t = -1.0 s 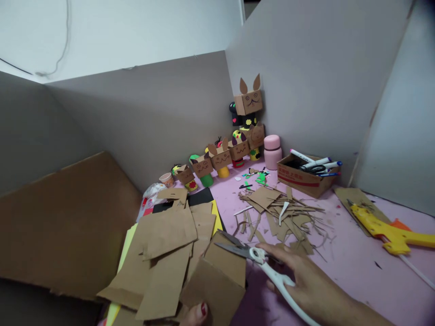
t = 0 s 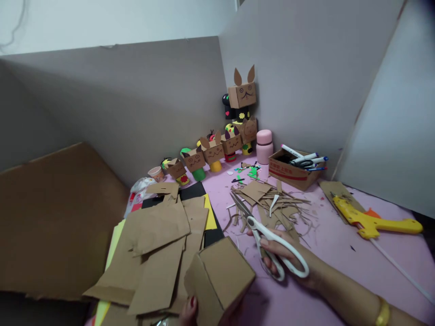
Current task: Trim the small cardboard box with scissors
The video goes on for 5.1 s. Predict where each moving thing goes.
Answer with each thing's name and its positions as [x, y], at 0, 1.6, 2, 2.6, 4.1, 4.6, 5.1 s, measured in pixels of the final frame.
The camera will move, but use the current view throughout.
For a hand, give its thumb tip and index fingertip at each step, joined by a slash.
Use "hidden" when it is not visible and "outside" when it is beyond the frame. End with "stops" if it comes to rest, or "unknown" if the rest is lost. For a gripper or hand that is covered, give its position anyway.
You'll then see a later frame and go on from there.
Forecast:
small cardboard box: [217, 281] [298, 300] outside stops
white-handled scissors: [262, 234] [277, 220] [261, 227] [266, 226] [281, 221] [276, 226] [282, 211]
left hand: [191, 295]/[205, 266] [232, 282]/[217, 238] outside/[229, 272] [249, 220]/[250, 227] [236, 198]/[237, 199] [251, 182]/[256, 196] [233, 228]/[217, 198]
right hand: [259, 240]/[250, 237] [267, 223]/[259, 213] [266, 239]/[260, 213] [280, 239]/[271, 210] [295, 230]/[260, 226] [296, 235]/[263, 237] [293, 213]/[266, 213]

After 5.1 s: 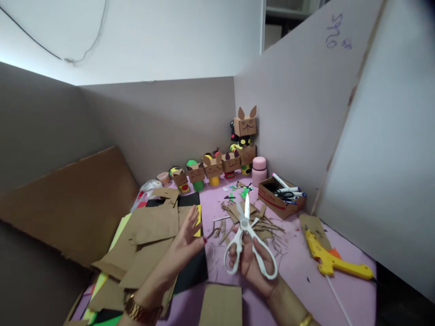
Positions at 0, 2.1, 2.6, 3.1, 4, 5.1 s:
small cardboard box: [222, 307] hidden [187, 272] [198, 270] [201, 274] [182, 295]
white-handled scissors: [247, 234] [236, 253] [237, 259] [246, 243] [254, 239] [235, 256]
right hand: [253, 237]/[236, 233] [224, 262]/[230, 242] [225, 261]/[232, 243] [236, 247]/[240, 232] [244, 239]/[248, 224] [228, 264]/[233, 243]

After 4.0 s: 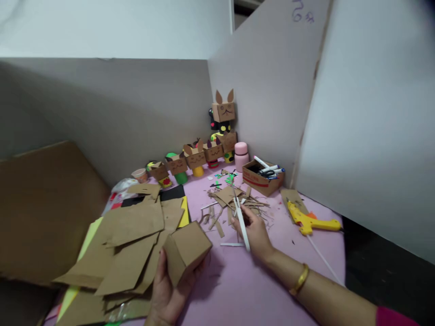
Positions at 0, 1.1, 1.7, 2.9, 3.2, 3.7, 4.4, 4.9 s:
small cardboard box: [187, 253] [185, 273] [191, 290] [184, 263] [186, 262] [178, 257] stops
white-handled scissors: [240, 217] [223, 237] [226, 239] [219, 240] [225, 252] [224, 260] stops
left hand: [162, 250]/[180, 237] [158, 262]/[190, 247] [166, 274]/[194, 259] [180, 267]/[175, 238] [185, 280]/[172, 240] [176, 269]/[166, 236] [176, 262]/[167, 236] [174, 266]/[165, 241]
right hand: [230, 219]/[233, 204] [217, 246]/[220, 226] [218, 246]/[222, 224] [217, 255]/[212, 231] [228, 268]/[215, 242] [229, 265]/[215, 255] [237, 256]/[216, 250] [232, 259]/[215, 253]

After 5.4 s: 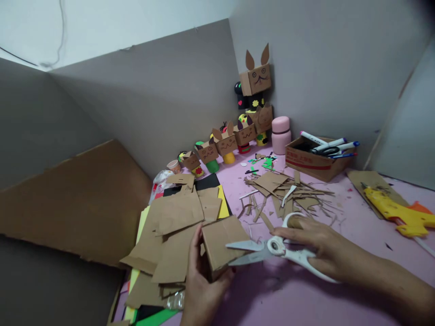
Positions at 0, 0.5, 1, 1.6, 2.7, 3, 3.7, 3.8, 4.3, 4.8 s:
small cardboard box: [224, 246] [221, 250] [234, 244] [240, 269] [209, 255] stops
white-handled scissors: [281, 248] [273, 238] [270, 240] [275, 232] [265, 246] stops
left hand: [229, 263]/[201, 227] [231, 262]/[214, 264] [249, 275]/[244, 261] [228, 260]/[221, 234] [197, 252]/[193, 236] [195, 256]/[190, 241] [189, 258]/[189, 241] [190, 259]/[189, 240] [187, 259]/[182, 243] [182, 260]/[186, 243]
right hand: [294, 251]/[269, 237] [261, 265]/[256, 236] [259, 262]/[254, 241] [268, 258]/[261, 229] [274, 272]/[259, 244] [275, 269]/[261, 247] [271, 265]/[267, 256] [270, 264]/[268, 257] [270, 262]/[262, 250] [270, 265]/[265, 255]

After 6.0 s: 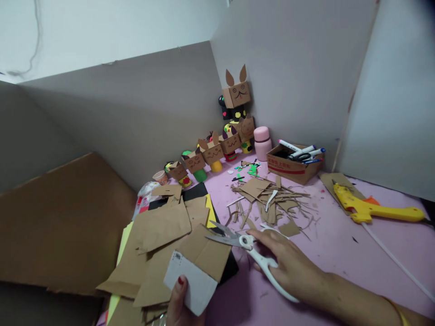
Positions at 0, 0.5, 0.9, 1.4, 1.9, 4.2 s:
small cardboard box: [198, 269] [202, 270] [211, 276] [204, 271] [193, 283] hidden
white-handled scissors: [252, 248] [254, 243] [259, 244] [258, 248] [253, 246] [259, 242]
left hand: [173, 274]/[180, 252] [175, 272]/[182, 253] [182, 280]/[193, 263] [177, 274]/[194, 255] [186, 274]/[198, 256] unknown
right hand: [262, 265]/[245, 235] [260, 257]/[248, 229] [256, 247]/[244, 251] [255, 245]/[240, 258] [266, 262]/[248, 237] [258, 264]/[249, 226]

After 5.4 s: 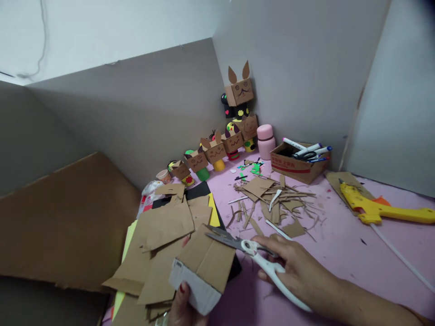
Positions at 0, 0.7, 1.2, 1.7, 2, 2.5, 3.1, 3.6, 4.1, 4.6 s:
white-handled scissors: [256, 254] [255, 256] [256, 253] [256, 253] [256, 253] [255, 253] [256, 253] [258, 257] [256, 252] [267, 237]
right hand: [262, 275]/[249, 255] [260, 276]/[247, 252] [265, 274]/[247, 246] [263, 266]/[252, 254] [261, 265]/[253, 257] [267, 271]/[246, 249] [260, 273]/[253, 266] [260, 285]/[242, 251] [260, 275]/[244, 249] [258, 256]/[250, 235]

